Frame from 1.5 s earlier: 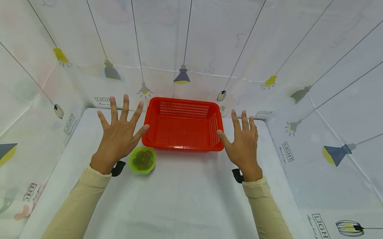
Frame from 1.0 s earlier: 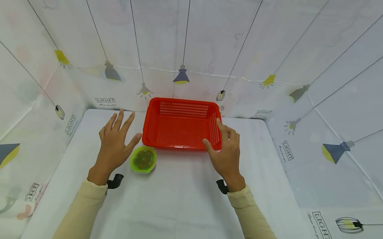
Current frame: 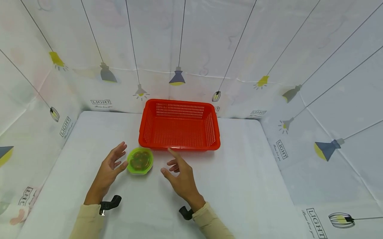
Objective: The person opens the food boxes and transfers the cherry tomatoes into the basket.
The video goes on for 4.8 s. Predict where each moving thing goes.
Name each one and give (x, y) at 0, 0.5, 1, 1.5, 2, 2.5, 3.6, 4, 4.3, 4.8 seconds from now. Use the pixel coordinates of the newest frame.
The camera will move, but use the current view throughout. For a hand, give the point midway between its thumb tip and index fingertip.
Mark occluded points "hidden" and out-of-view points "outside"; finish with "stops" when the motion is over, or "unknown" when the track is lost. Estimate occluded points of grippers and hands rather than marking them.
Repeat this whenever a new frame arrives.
green plastic lid: (139, 161) (139, 161) (139, 160) (139, 160) (140, 159) (152, 160) (180, 164) stops
left hand: (132, 152) (134, 156) (137, 159) stops
right hand: (170, 158) (158, 164) (151, 168) (149, 169) (149, 168) (162, 170) (187, 172) (189, 174) (180, 170) (157, 160)

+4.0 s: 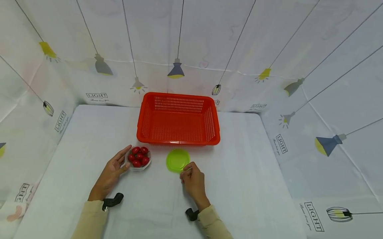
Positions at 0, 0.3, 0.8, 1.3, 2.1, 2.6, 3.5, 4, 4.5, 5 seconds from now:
red cherry tomato: (144, 151) (144, 151) (144, 151) (144, 151) (144, 152) (144, 154) (146, 154) (149, 144) (155, 134) (156, 124)
right hand: (189, 169) (179, 166) (156, 156) (150, 151) (148, 152) (149, 152) (151, 151) (155, 144) (161, 133) (162, 123)

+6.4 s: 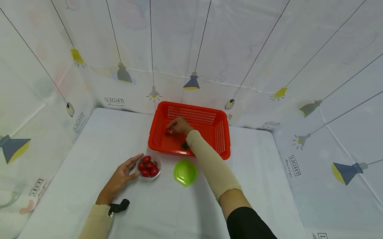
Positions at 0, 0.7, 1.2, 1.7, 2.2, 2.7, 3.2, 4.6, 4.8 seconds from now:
right hand: (174, 130) (177, 125) (170, 125) (166, 145) (158, 156) (154, 158) (151, 160) (156, 159) (158, 156)

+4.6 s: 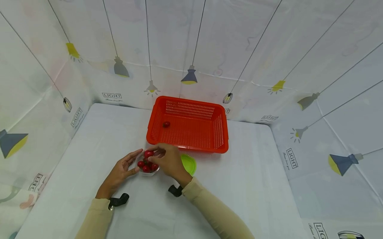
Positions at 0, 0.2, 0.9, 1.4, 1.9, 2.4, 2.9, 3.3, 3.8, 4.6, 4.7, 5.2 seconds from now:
red cherry tomato: (148, 153) (150, 151) (164, 134) (169, 124) (171, 122) (171, 125) (171, 130) stops
right hand: (154, 153) (156, 150) (170, 133) (174, 125) (176, 121) (177, 125) (177, 128) (178, 128) (177, 118) (164, 138) (163, 143) (158, 155)

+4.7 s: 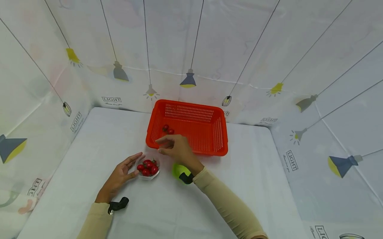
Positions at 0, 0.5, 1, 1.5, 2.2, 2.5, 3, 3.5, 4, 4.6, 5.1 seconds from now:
red cherry tomato: (147, 163) (147, 163) (147, 163) (148, 165) (148, 165) (148, 165) (149, 160) (148, 158) (157, 143) (165, 127) (170, 123)
right hand: (162, 146) (157, 159) (153, 163) (151, 166) (151, 165) (151, 165) (152, 159) (153, 156) (162, 142) (170, 127) (174, 122)

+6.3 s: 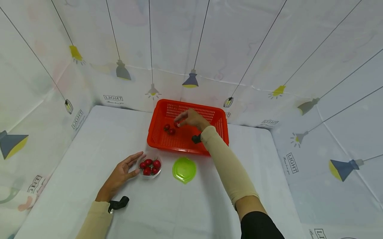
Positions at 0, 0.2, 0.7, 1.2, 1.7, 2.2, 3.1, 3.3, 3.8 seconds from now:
red cherry tomato: (177, 123) (177, 126) (177, 129) stops
right hand: (181, 124) (182, 125) (182, 128) (182, 130) (181, 123) (170, 124) (159, 156) (159, 159) (157, 163)

